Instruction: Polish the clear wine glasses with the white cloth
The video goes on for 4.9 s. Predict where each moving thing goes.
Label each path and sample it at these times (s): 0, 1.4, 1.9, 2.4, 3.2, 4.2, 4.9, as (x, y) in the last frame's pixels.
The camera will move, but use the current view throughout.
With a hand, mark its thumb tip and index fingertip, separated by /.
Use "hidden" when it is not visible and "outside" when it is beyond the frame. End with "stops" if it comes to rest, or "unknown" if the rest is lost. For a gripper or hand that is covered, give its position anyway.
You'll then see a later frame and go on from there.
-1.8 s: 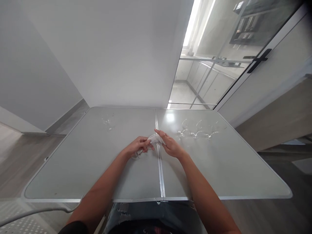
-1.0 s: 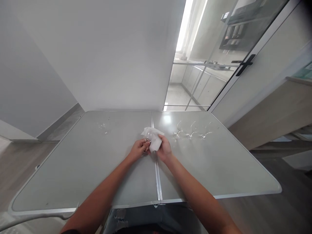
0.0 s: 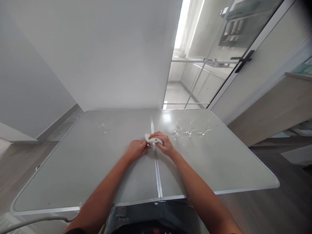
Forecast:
white cloth: (153, 140) (161, 131) (151, 140) (147, 140) (147, 148) (158, 136) (147, 146)
clear wine glass: (150, 142) (142, 135) (148, 132) (142, 137) (142, 136) (138, 135) (135, 138)
left hand: (149, 147)/(146, 148) (146, 139)/(145, 136) (145, 138)/(146, 137) (141, 136)/(141, 130) (141, 136)/(142, 130) (137, 138)/(134, 128) (144, 137)/(140, 136)
right hand: (154, 142)/(150, 142) (159, 136)/(159, 132) (148, 140)/(152, 138) (146, 144)/(145, 141) (146, 144)/(146, 143) (159, 133)/(158, 134) (150, 137)/(146, 137)

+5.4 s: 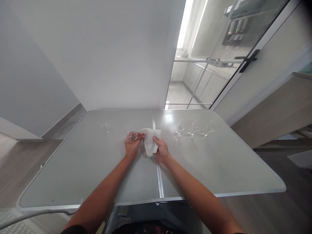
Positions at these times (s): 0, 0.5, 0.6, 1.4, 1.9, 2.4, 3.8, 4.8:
white cloth: (151, 141) (151, 141) (151, 140) (154, 144) (185, 165) (189, 159) (175, 181) (154, 141)
clear wine glass: (135, 136) (135, 137) (135, 137) (143, 139) (179, 138) (180, 137) (180, 141) (180, 141)
clear wine glass: (105, 126) (105, 126) (105, 126) (105, 126) (105, 126) (105, 126) (105, 129) (145, 140)
left hand: (143, 136)/(140, 135) (143, 136)/(140, 135) (143, 136)/(140, 136) (149, 141)/(146, 140) (152, 142)/(153, 140) (149, 139)/(149, 138) (112, 129)/(102, 127) (146, 146)/(144, 135)

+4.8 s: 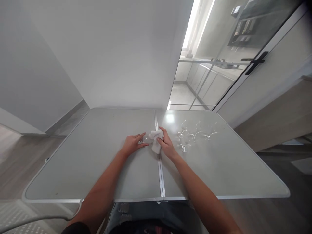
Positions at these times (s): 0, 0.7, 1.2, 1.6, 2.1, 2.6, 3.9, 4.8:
white cloth: (156, 140) (153, 143) (156, 142) (156, 143) (157, 144) (158, 141) (164, 134) (153, 135)
clear wine glass: (148, 138) (150, 143) (152, 142) (152, 144) (154, 145) (153, 140) (157, 136) (154, 140)
left hand: (148, 145)/(146, 134) (152, 150)/(151, 144) (154, 148)/(153, 143) (152, 149)/(151, 143) (153, 149)/(150, 151) (150, 144)/(151, 135) (150, 139)/(152, 140) (148, 145)/(148, 147)
right hand: (157, 138)/(158, 128) (160, 148)/(152, 133) (161, 143)/(159, 127) (162, 147)/(154, 131) (162, 148)/(153, 132) (163, 143)/(160, 126) (168, 136)/(169, 130) (156, 144)/(151, 140)

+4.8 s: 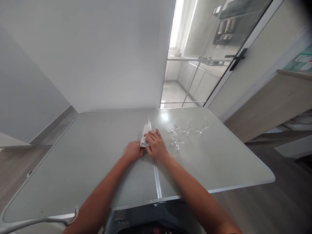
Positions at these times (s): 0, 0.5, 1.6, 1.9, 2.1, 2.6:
white cloth: (146, 136) hidden (150, 135) (151, 142) (148, 143) (146, 144)
clear wine glass: (147, 142) (152, 144) (148, 142) (149, 137) (146, 136) (138, 139)
left hand: (142, 147)/(142, 149) (146, 146)/(143, 150) (145, 145)/(144, 149) (147, 142)/(147, 147) (145, 140)/(144, 144) (143, 139)/(137, 131)

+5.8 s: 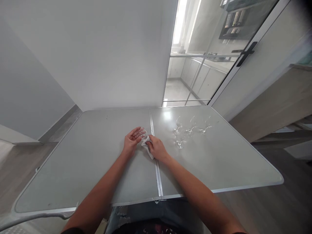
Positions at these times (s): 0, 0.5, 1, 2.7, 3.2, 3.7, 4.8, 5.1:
white cloth: (147, 146) (146, 147) (146, 150) (148, 144) (148, 152) (151, 152) (200, 159) (196, 175)
clear wine glass: (141, 135) (140, 135) (140, 135) (132, 135) (138, 135) (146, 135) (199, 134) (197, 139)
left hand: (141, 137)/(140, 128) (141, 137)/(140, 128) (139, 137)/(140, 129) (141, 134)/(135, 131) (143, 135)/(139, 130) (144, 139)/(144, 132) (144, 135)/(145, 141) (144, 137)/(145, 142)
right hand: (147, 142)/(146, 142) (146, 143)/(145, 144) (146, 142)/(147, 146) (150, 139)/(149, 136) (146, 139)/(146, 142) (147, 142)/(144, 142) (196, 141)/(196, 140) (194, 150)/(192, 157)

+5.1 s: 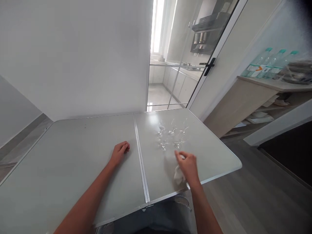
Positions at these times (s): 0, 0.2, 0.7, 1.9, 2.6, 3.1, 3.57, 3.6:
white cloth: (179, 175) (147, 178) (132, 149) (131, 151) stops
left hand: (128, 144)/(129, 149) (131, 146)/(127, 155) (130, 145)/(129, 141) (123, 141)/(125, 143) stops
right hand: (175, 151)/(175, 158) (131, 164)/(137, 170) (135, 132)/(131, 137) (129, 146)/(129, 141) stops

